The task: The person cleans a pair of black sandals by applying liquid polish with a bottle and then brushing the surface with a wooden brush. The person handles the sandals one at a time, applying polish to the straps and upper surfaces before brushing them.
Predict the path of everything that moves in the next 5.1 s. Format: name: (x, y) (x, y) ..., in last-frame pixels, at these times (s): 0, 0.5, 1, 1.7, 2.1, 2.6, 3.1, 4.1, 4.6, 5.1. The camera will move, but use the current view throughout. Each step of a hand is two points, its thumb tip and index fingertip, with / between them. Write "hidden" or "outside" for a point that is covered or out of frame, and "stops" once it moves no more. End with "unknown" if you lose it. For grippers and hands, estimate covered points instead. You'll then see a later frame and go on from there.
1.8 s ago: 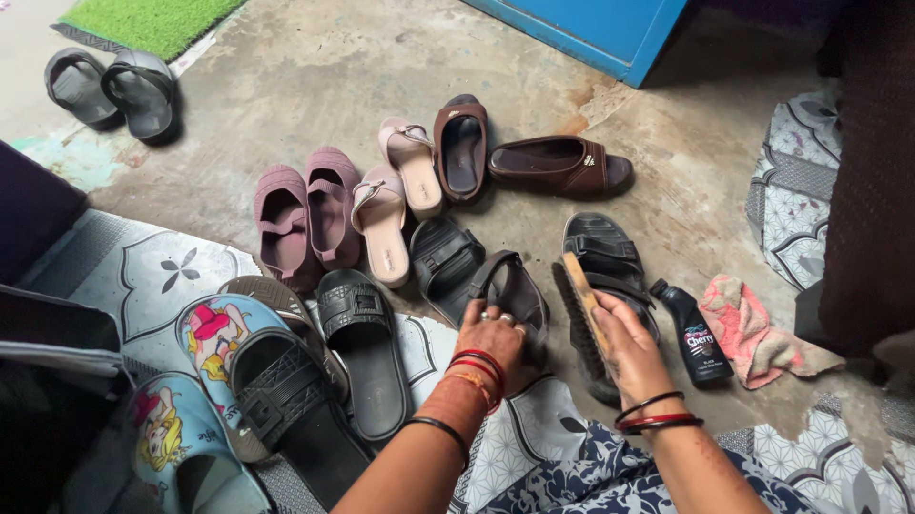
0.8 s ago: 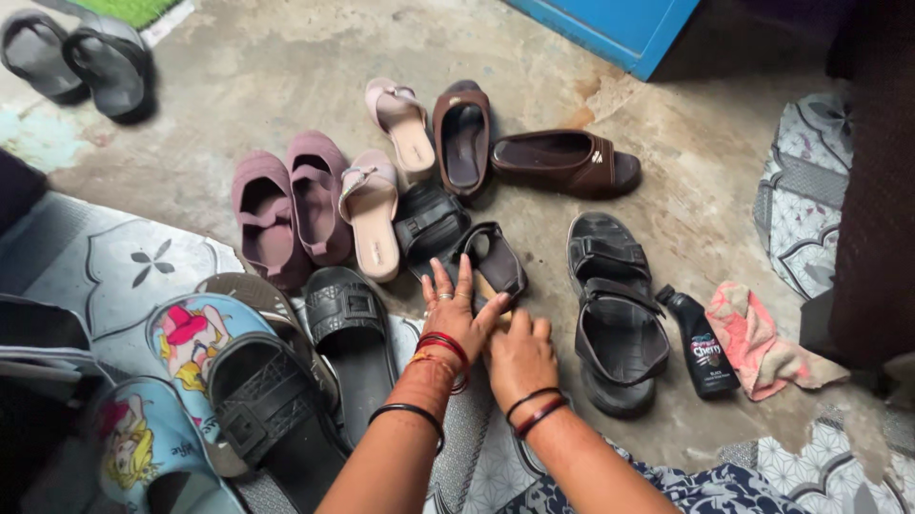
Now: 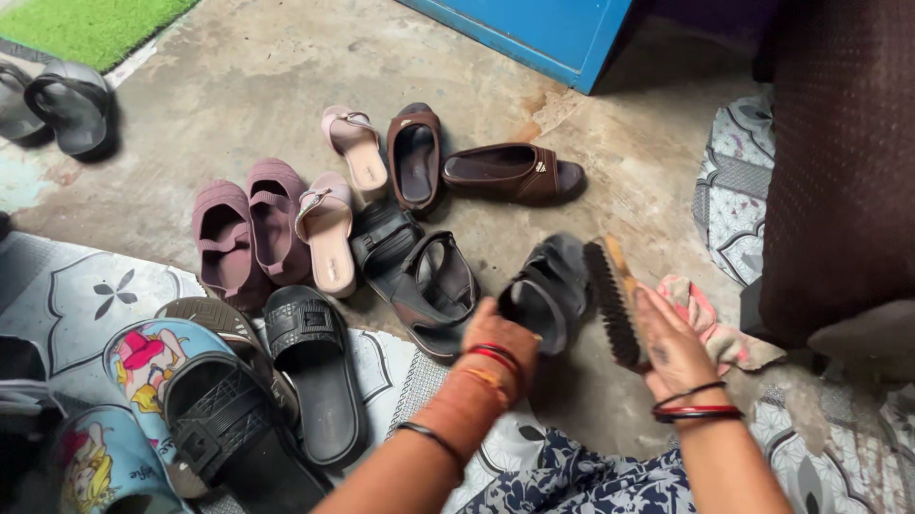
wooden shoe brush: (615, 300) (541, 273) (571, 292) (557, 257) (555, 259) (554, 269) (604, 290) (518, 304) (535, 306) (526, 299)
black strap sandal: (543, 303) (526, 312) (530, 311) (532, 309) (532, 310) (530, 310) (532, 312) (522, 273) (508, 280) (495, 279)
left hand: (520, 359)/(514, 357) (510, 306)/(520, 317) (503, 298)/(518, 302) (509, 294)/(523, 299) (510, 297)/(523, 303) (511, 298)/(522, 307) (503, 300)/(518, 306) (422, 274)/(504, 263) (414, 272)/(477, 262) (431, 274)/(481, 260)
right hand: (647, 301)/(636, 284) (539, 303)/(528, 270) (577, 326)/(563, 294) (552, 288)/(542, 264) (546, 286)/(541, 272) (555, 298)/(545, 271) (588, 314)/(610, 292) (512, 352)/(511, 306) (533, 341)/(535, 300) (532, 339)/(536, 301)

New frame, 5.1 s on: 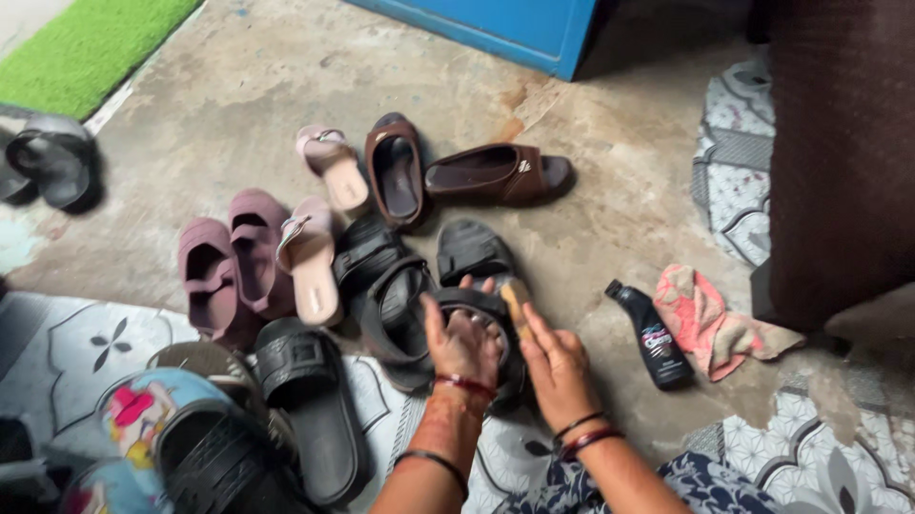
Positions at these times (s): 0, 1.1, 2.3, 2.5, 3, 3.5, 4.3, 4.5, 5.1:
wooden shoe brush: (518, 313) (578, 317) (541, 297) (483, 222) (468, 236) (495, 277) (585, 258) (559, 294) (559, 294)
black strap sandal: (479, 297) (502, 293) (495, 251) (513, 249) (483, 250) (454, 253) (545, 308) (493, 311) (454, 298)
left hand: (418, 293)/(472, 272) (538, 330)/(504, 318) (386, 246)/(474, 227) (439, 247)/(473, 242) (413, 256)/(462, 237) (425, 266)/(456, 268) (533, 340)/(542, 334) (452, 340)/(465, 314) (428, 394)/(436, 327)
right hand: (527, 355)/(528, 314) (588, 314)/(583, 295) (529, 350)/(544, 300) (489, 294)/(494, 241) (466, 308)/(475, 260) (487, 325)/(501, 283) (644, 320)/(617, 305) (575, 332)/(583, 319) (491, 337)/(506, 298)

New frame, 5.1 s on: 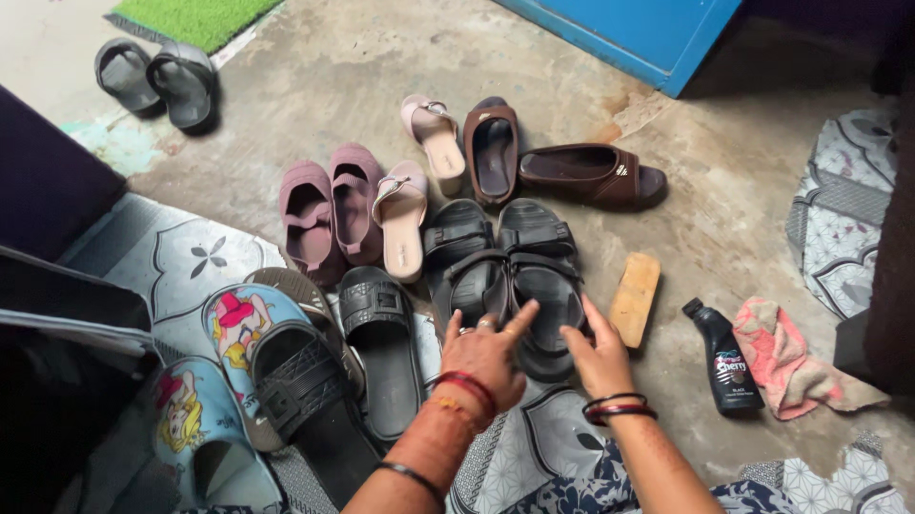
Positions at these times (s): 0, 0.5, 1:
black strap sandal: (466, 274) (474, 281) (478, 308)
black strap sandal: (542, 286) (551, 284) (582, 302)
left hand: (507, 370)/(523, 309) (524, 339)/(539, 316) (568, 373)/(573, 341)
right hand: (564, 331)/(583, 297) (580, 330)/(572, 326) (584, 341)/(550, 328)

